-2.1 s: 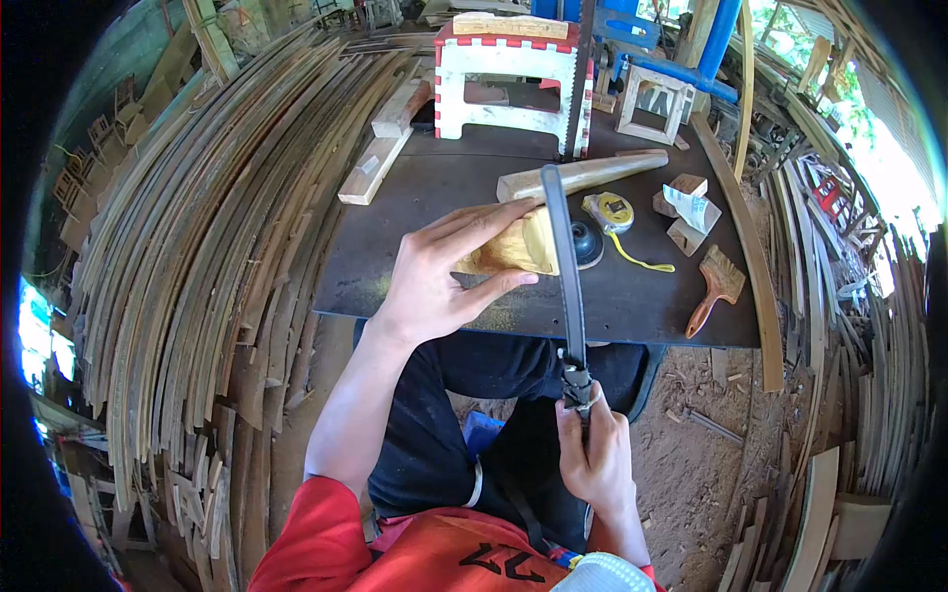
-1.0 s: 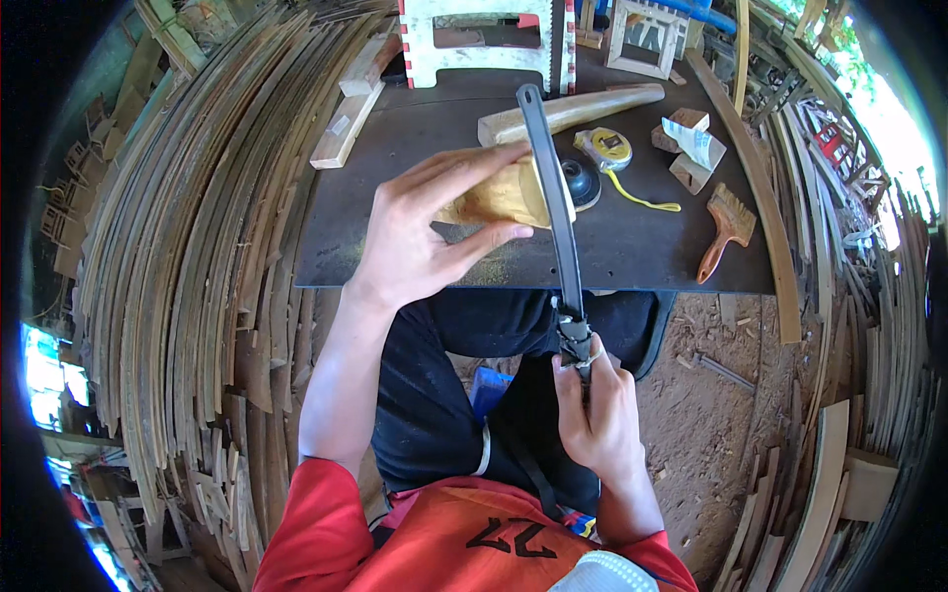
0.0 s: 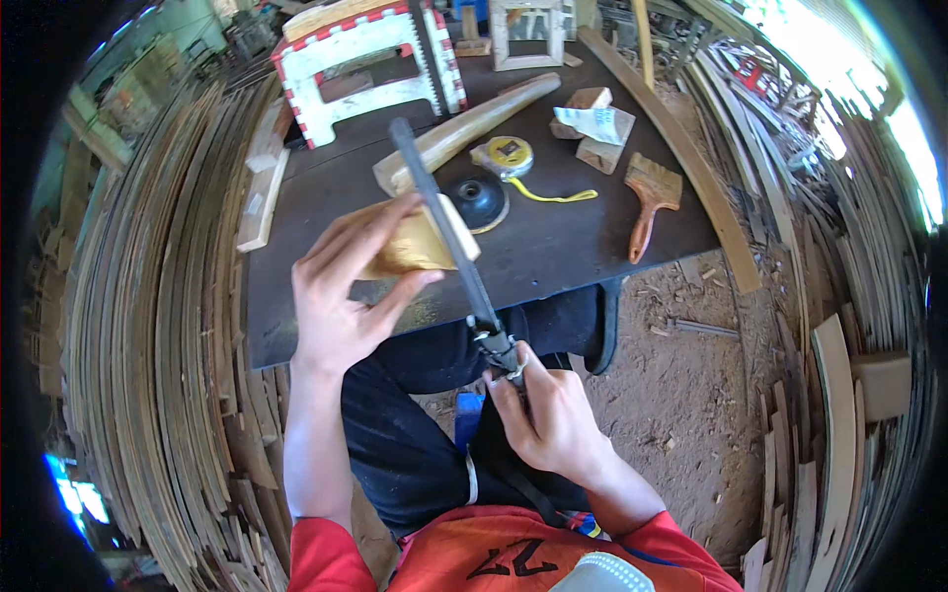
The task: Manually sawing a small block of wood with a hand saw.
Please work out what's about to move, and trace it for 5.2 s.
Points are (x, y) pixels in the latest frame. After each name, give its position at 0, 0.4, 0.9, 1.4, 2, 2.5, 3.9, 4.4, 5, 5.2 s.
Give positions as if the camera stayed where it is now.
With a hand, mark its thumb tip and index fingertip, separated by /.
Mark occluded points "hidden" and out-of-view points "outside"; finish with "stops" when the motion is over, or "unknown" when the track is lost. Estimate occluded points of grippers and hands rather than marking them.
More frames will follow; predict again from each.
yellowish wooden block: (415, 241) (355, 212) (356, 227) (303, 230) (303, 233) (310, 232) (331, 235) (306, 245) (333, 260) (336, 257)
hand saw with black handle: (471, 281) (494, 296) (493, 306) (500, 309) (498, 309) (493, 306) (528, 296) (520, 291) (512, 297) (536, 295)
left hand: (425, 270)/(407, 196) (367, 236)/(338, 175) (361, 258)/(336, 195) (241, 229)/(248, 186) (254, 234)/(257, 191) (257, 242)/(265, 197) (286, 244)/(252, 226) (238, 251)/(229, 240) (323, 268)/(242, 237) (327, 276)/(259, 216)
right hand: (491, 391)/(505, 358) (509, 409)/(536, 400) (505, 413)/(534, 398) (505, 413)/(533, 398) (505, 413)/(531, 398) (501, 415)/(529, 400) (520, 395)/(537, 380) (513, 392)/(531, 390) (504, 397)/(526, 397) (520, 390)/(540, 395)

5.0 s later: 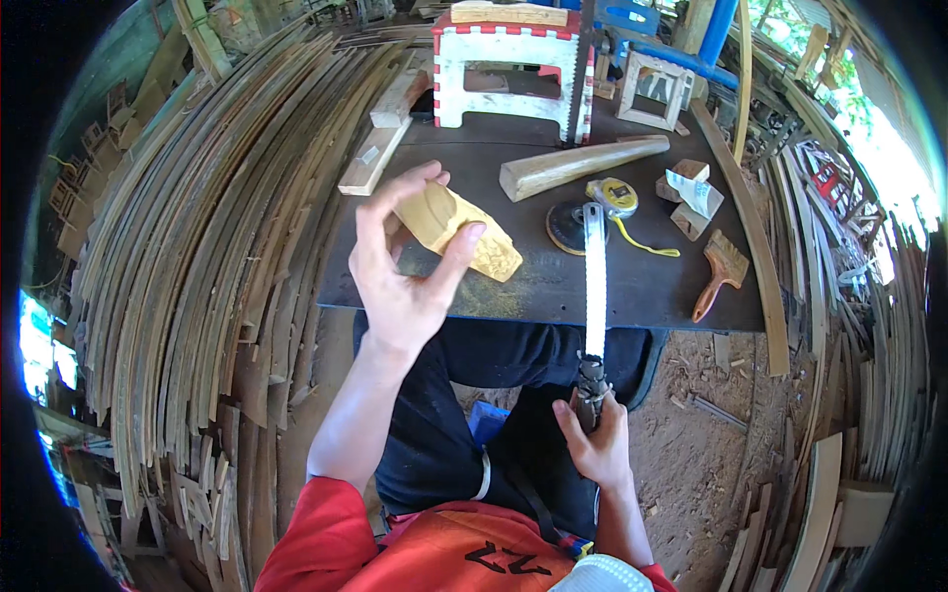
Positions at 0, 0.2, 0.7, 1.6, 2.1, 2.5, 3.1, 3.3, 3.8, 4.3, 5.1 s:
yellowish wooden block: (456, 229) (457, 229) (489, 228) (482, 246) (483, 246) (467, 250) (471, 243) (471, 243) (476, 252) (463, 254) (474, 253)
hand saw with black handle: (595, 318) (616, 323) (608, 319) (542, 338) (532, 345) (511, 350) (521, 342) (524, 343) (523, 349) (525, 339) (531, 337)
left hand: (477, 230)/(418, 170) (474, 238)/(429, 161) (509, 273)/(524, 230) (513, 311)/(489, 231) (517, 315)/(481, 234) (503, 310)/(480, 240) (431, 181)/(434, 159) (438, 137)/(443, 135) (491, 154)/(495, 169) (470, 154)/(465, 164) (484, 157)/(462, 178)
right hand: (560, 402)/(578, 409) (576, 401)/(590, 410) (572, 404)/(590, 407) (545, 416)/(560, 403) (537, 418)/(555, 408) (520, 413)/(541, 400) (530, 406)/(551, 407) (531, 403)/(550, 407) (532, 411)/(550, 410) (538, 401)/(557, 405) (544, 404)/(560, 405)

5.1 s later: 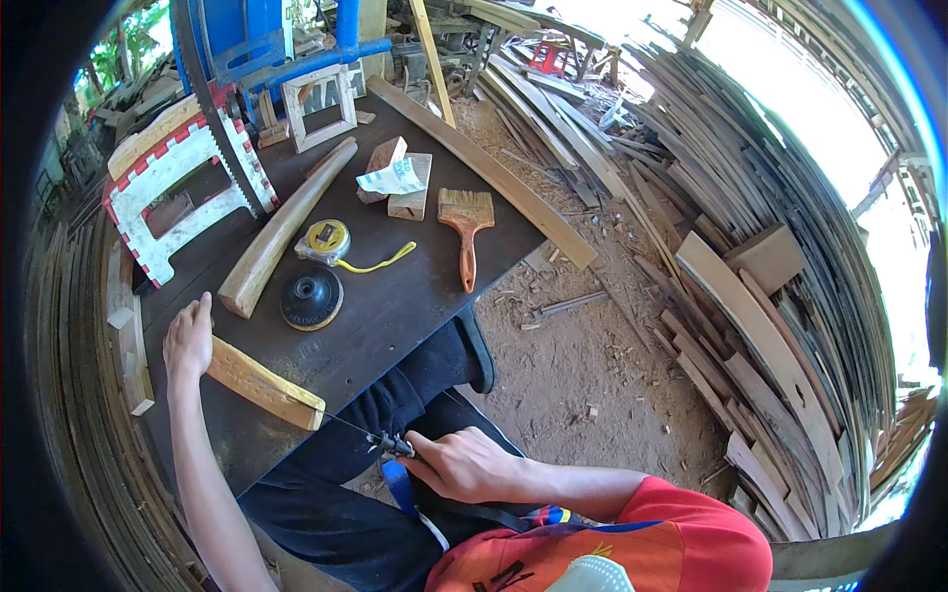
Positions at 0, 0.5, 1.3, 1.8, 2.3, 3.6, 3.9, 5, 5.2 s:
yellowish wooden block: (258, 382) (258, 383) (257, 381) (260, 379) (279, 366) stops
hand saw with black handle: (347, 423) (350, 425) (352, 425) (332, 415) (352, 395) (321, 373) (320, 369) (350, 381) (369, 393)
right hand: (405, 464)/(420, 450) (405, 466)/(422, 452) (405, 464)/(422, 450) (385, 456)/(403, 441) (404, 442)/(416, 435) (377, 421)/(398, 422) (383, 420)/(403, 420) (404, 426)/(419, 426) (414, 434)/(428, 430)

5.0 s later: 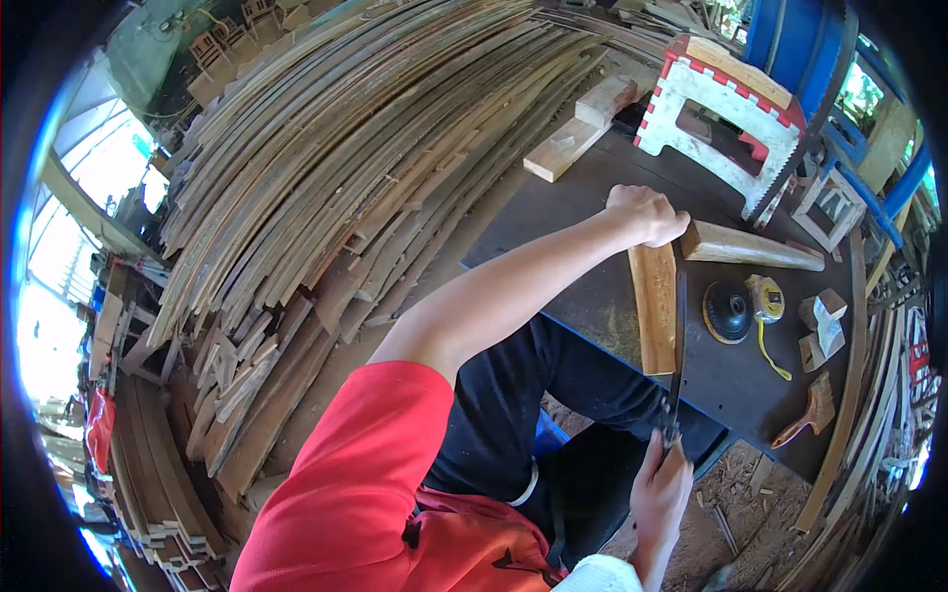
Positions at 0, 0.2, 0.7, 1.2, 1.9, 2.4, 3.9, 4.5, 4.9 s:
yellowish wooden block: (655, 299) (652, 295) (660, 300) (644, 296) (633, 295) (639, 295) (653, 315) stops
hand saw with black handle: (677, 377) (670, 398) (677, 394) (671, 359) (651, 367) (655, 391) (669, 407) (673, 377) (671, 367)
left hand: (683, 214)/(649, 225) (679, 211)/(646, 220) (685, 213)/(653, 216) (678, 212)/(647, 215) (675, 213)/(641, 216) (675, 212)/(644, 207) (684, 227)/(661, 229) (688, 221)/(671, 224) (689, 218)/(672, 223)
right hand: (655, 441)/(653, 452) (649, 452)/(649, 461) (653, 447)/(655, 456) (649, 426)/(657, 434) (633, 438)/(640, 447) (629, 449)/(639, 448) (646, 456)/(647, 463) (651, 433)/(651, 442) (647, 426)/(646, 433)

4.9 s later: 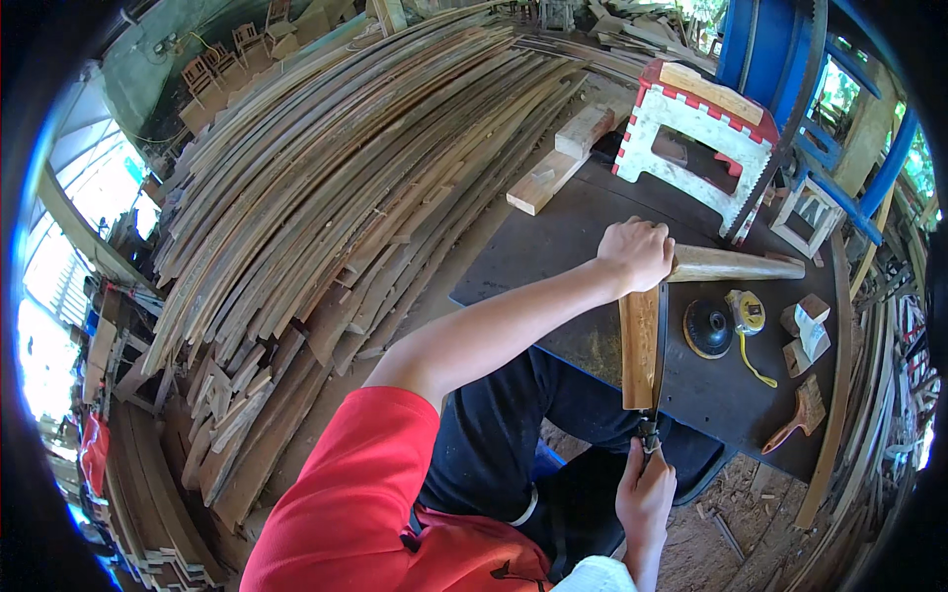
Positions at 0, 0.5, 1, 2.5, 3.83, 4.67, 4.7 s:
hand saw with black handle: (656, 388) (649, 404) (652, 415) (658, 409) (655, 390) (635, 404) (631, 410)
left hand: (669, 243)/(652, 249) (667, 238)/(646, 248) (658, 232)/(645, 229) (657, 237)/(644, 230) (664, 232)/(635, 240) (668, 245)/(643, 250) (667, 243)/(643, 248)
right hand: (636, 444)/(635, 451) (633, 458)/(631, 471) (635, 466)/(636, 470) (641, 460)/(640, 468) (633, 451)/(633, 458) (609, 466)/(617, 473) (608, 465)/(616, 472)

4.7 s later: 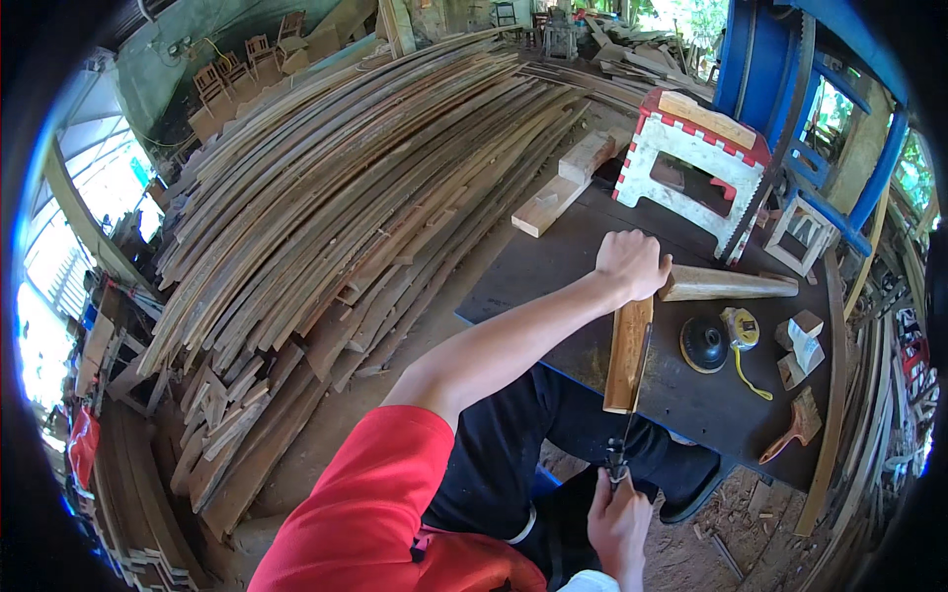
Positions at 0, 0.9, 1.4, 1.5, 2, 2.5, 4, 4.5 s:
yellowish wooden block: (628, 345) (631, 339) (625, 334) (623, 335) (621, 332) stops
hand saw with black handle: (630, 420) (645, 400) (641, 392) (635, 408) (633, 415) (633, 419) (641, 376) (637, 402)
left hand: (664, 260)/(640, 266) (657, 247)/(633, 260) (655, 242)/(630, 255) (653, 242)/(628, 255) (650, 242)/(625, 253) (646, 240)/(625, 250) (645, 241)/(625, 252) (641, 233)/(622, 244)
right hand: (608, 474)/(615, 482) (621, 460)/(626, 471) (619, 452)/(629, 459) (615, 464)/(625, 470) (612, 468)/(623, 475) (614, 471)/(626, 477) (626, 428)/(631, 444) (623, 455)/(633, 471)

